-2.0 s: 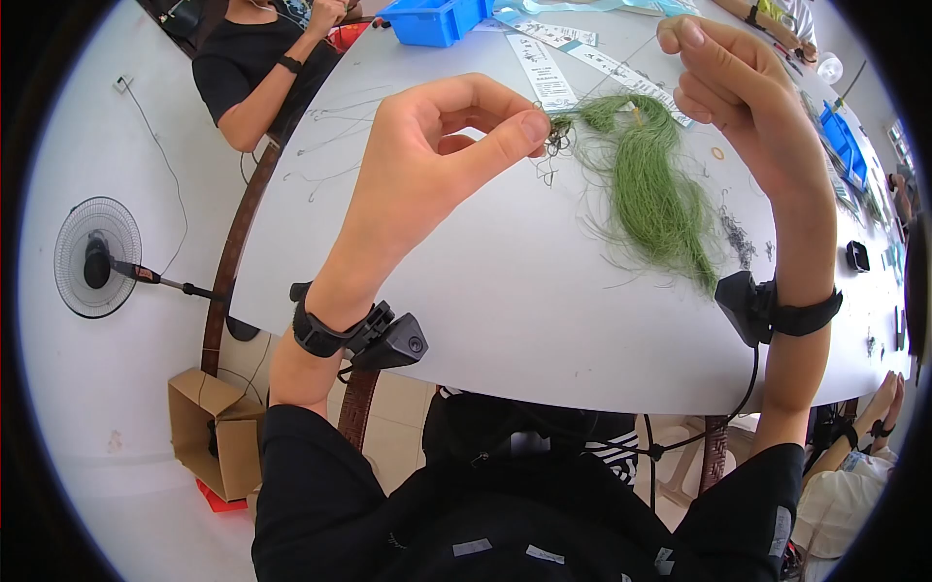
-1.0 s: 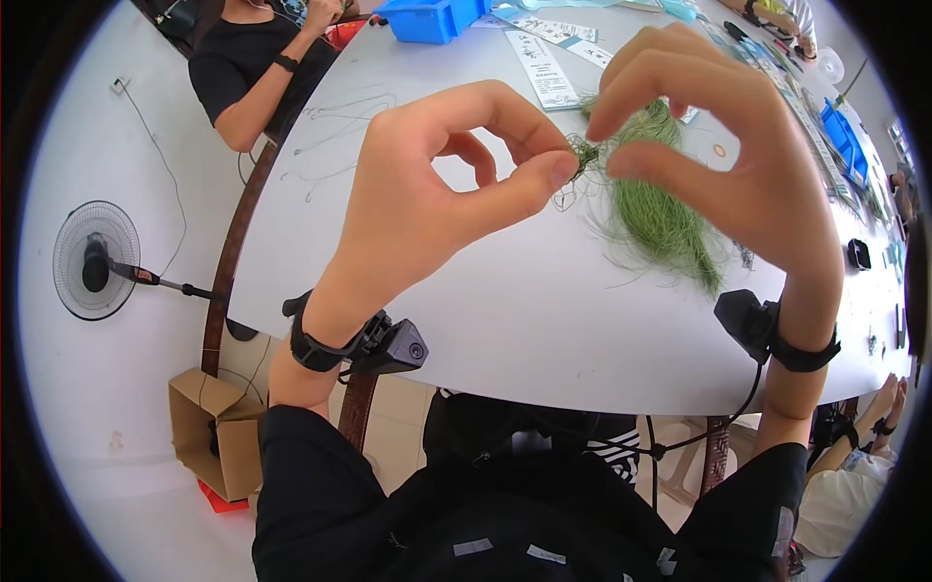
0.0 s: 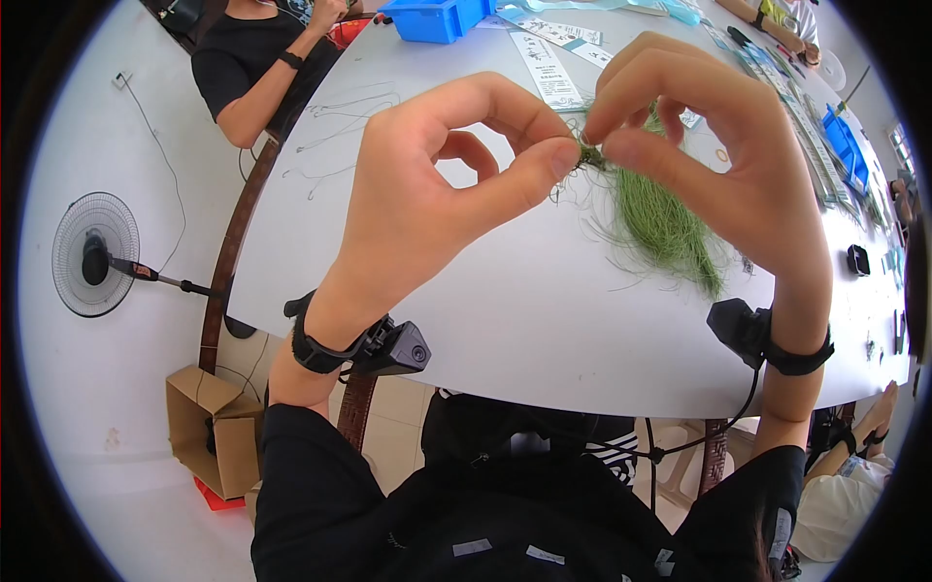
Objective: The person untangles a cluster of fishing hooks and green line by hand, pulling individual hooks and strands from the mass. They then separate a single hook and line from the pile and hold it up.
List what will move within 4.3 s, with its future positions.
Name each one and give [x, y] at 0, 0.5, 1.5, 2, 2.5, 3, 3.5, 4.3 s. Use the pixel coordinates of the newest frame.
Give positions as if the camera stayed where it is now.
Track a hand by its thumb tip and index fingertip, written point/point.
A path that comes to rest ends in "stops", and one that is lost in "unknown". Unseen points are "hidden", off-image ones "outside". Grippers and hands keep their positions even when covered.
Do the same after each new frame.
tangled cluster of fishing hooks and green line: [587, 156] [581, 147] [572, 136] [563, 137] [556, 127] [568, 135] [572, 115] [586, 160]
left hand: [566, 160]/[548, 146] [562, 144]/[547, 122] [554, 128]/[531, 99] [547, 127]/[531, 95] [534, 114]/[514, 88] [543, 122]/[514, 99] [522, 103]/[504, 85] [562, 153]/[557, 110]
right hand: [616, 151]/[615, 144] [607, 137]/[614, 138] [607, 135]/[614, 129] [590, 142]/[600, 137] [586, 155]/[597, 137] [608, 141]/[608, 133] [638, 127]/[639, 124] [617, 167]/[621, 163]

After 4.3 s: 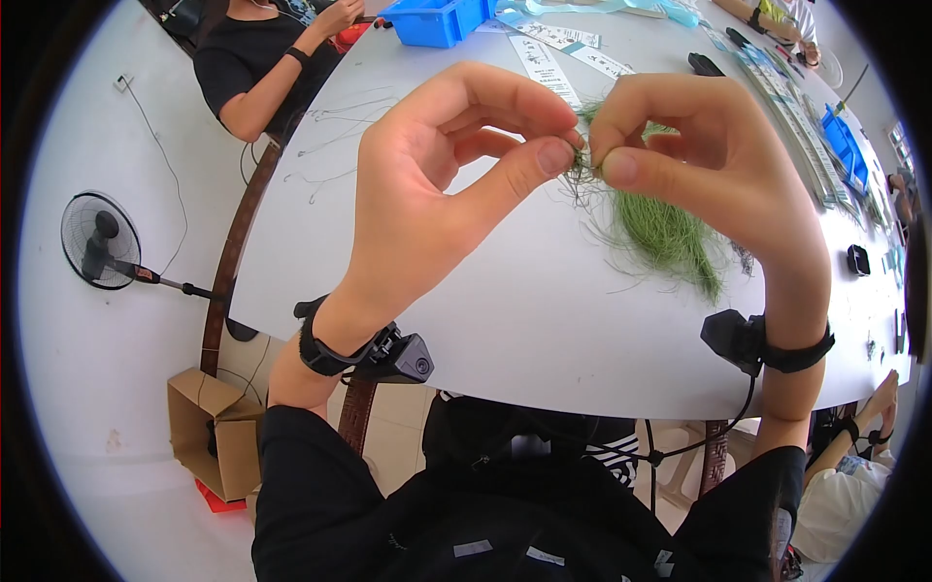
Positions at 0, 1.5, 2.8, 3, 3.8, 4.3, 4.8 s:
tangled cluster of fishing hooks and green line: [581, 164] [571, 165] [573, 158] [571, 159] [562, 161] [553, 194] [581, 224]
left hand: [558, 158]/[553, 117] [550, 154]/[548, 137] [567, 153]/[558, 140] [562, 151]/[556, 141] [550, 156]/[542, 149] [550, 169]/[533, 164] [585, 204]/[579, 193]
right hand: [611, 171]/[616, 167] [605, 117]/[608, 120] [599, 139]/[608, 145] [600, 140]/[607, 146] [602, 122]/[605, 126] [690, 25]/[693, 38] [638, 63]/[629, 66]

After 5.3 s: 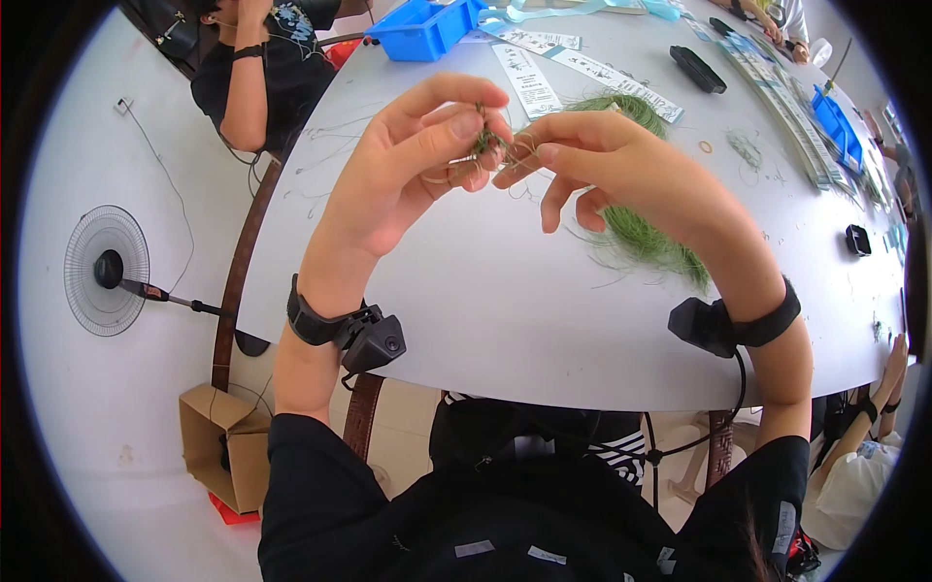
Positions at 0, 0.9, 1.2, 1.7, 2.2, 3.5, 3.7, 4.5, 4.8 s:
tangled cluster of fishing hooks and green line: [489, 145] [471, 121] [422, 97] [373, 106] [439, 141] [386, 108] [398, 115] [439, 147] [440, 147]
left hand: [469, 120]/[494, 104] [454, 103]/[463, 59] [405, 82]/[420, 35] [349, 95]/[368, 45] [419, 124]/[439, 81] [362, 96]/[375, 57] [375, 104]/[387, 62] [423, 131]/[442, 86] [425, 130]/[443, 86]
right hand: [552, 152]/[518, 154] [607, 127]/[603, 126] [584, 123]/[582, 132] [557, 126]/[559, 133] [580, 70]/[584, 68] [455, 234]/[427, 211] [453, 223]/[425, 205] [478, 186]/[480, 169] [486, 182]/[496, 190]

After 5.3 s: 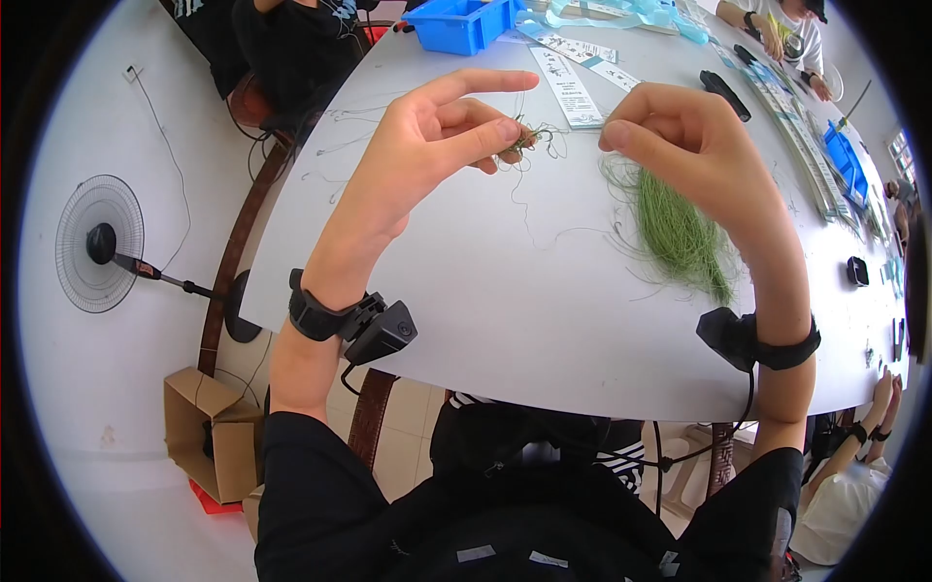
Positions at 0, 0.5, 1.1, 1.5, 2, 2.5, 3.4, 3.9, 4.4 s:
tangled cluster of fishing hooks and green line: [529, 140] [528, 140] [527, 144] [511, 157] [436, 230] [454, 245] [260, 134] [278, 151] [298, 166]
left hand: [520, 127]/[529, 87] [522, 130]/[531, 90] [522, 131]/[531, 91] [502, 150]/[517, 124] [434, 225]/[433, 224] [430, 241]/[432, 241] [225, 106]/[223, 125] [248, 105]/[245, 134] [300, 112]/[284, 134]
right hand: [612, 138]/[616, 148] [653, 113]/[652, 112] [724, 72]/[721, 78] [760, 64]/[749, 71] [799, 60]/[775, 64] [810, 54]/[798, 71] [833, 61]/[821, 74] [842, 75]/[823, 80] [837, 111]/[835, 116]

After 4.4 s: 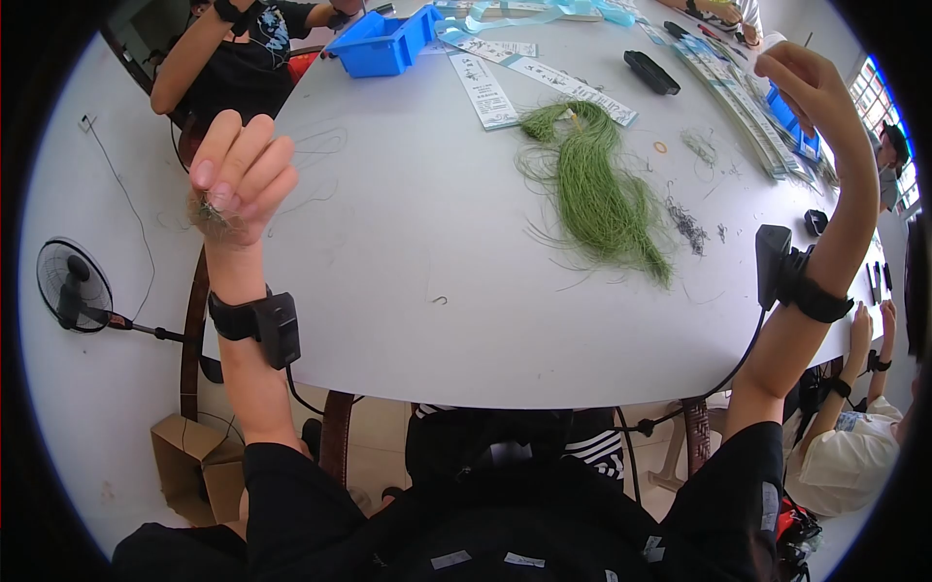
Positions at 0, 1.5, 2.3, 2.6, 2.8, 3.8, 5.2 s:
tangled cluster of fishing hooks and green line: [208, 215] [286, 214] [419, 195] [438, 211] [438, 213] [444, 225] [454, 239]
left hand: [203, 171]/[197, 189] [278, 177]/[277, 186] [417, 177]/[426, 174] [440, 191]/[452, 173] [439, 191]/[452, 172] [445, 213]/[459, 190] [452, 245]/[465, 225]
right hand: [757, 60]/[758, 66] [756, 109]/[758, 119] [675, 56]/[656, 34] [487, 211]/[461, 174] [480, 228]/[453, 199] [529, 100]/[526, 109] outside/[646, 8]

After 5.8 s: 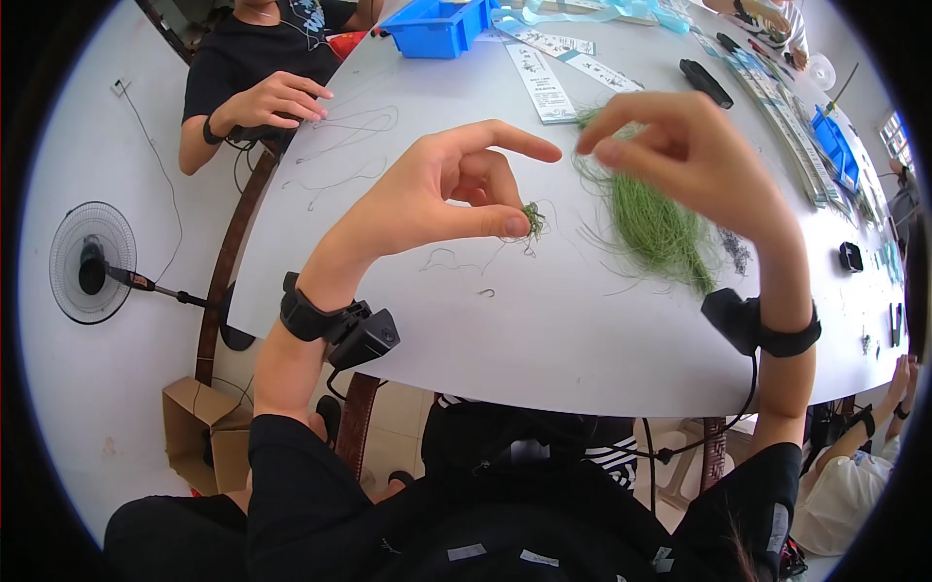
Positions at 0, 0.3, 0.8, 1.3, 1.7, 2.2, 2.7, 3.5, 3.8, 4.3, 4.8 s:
tangled cluster of fishing hooks and green line: [532, 221] [533, 223] [524, 198] [531, 192] [540, 175] [533, 191] [532, 192] [518, 183] [522, 189] [534, 204] [533, 219]
left hand: [533, 233]/[548, 158] [529, 237]/[549, 155] [521, 176]/[521, 134] [525, 179]/[530, 138] [527, 177]/[523, 158] [525, 181]/[513, 183] [524, 182]/[516, 184] [508, 172]/[487, 179] [508, 182]/[495, 184] [523, 199]/[512, 200] [524, 214]/[513, 211]
right hand: [607, 159]/[603, 152] [563, 218]/[566, 210] [576, 205]/[578, 201] [561, 185]/[566, 184] [567, 162]/[577, 170] [574, 169]/[573, 165] [566, 179]/[576, 178] [574, 207]/[571, 196] [588, 145]/[579, 127] [557, 181]/[563, 174] [552, 192]/[558, 179]

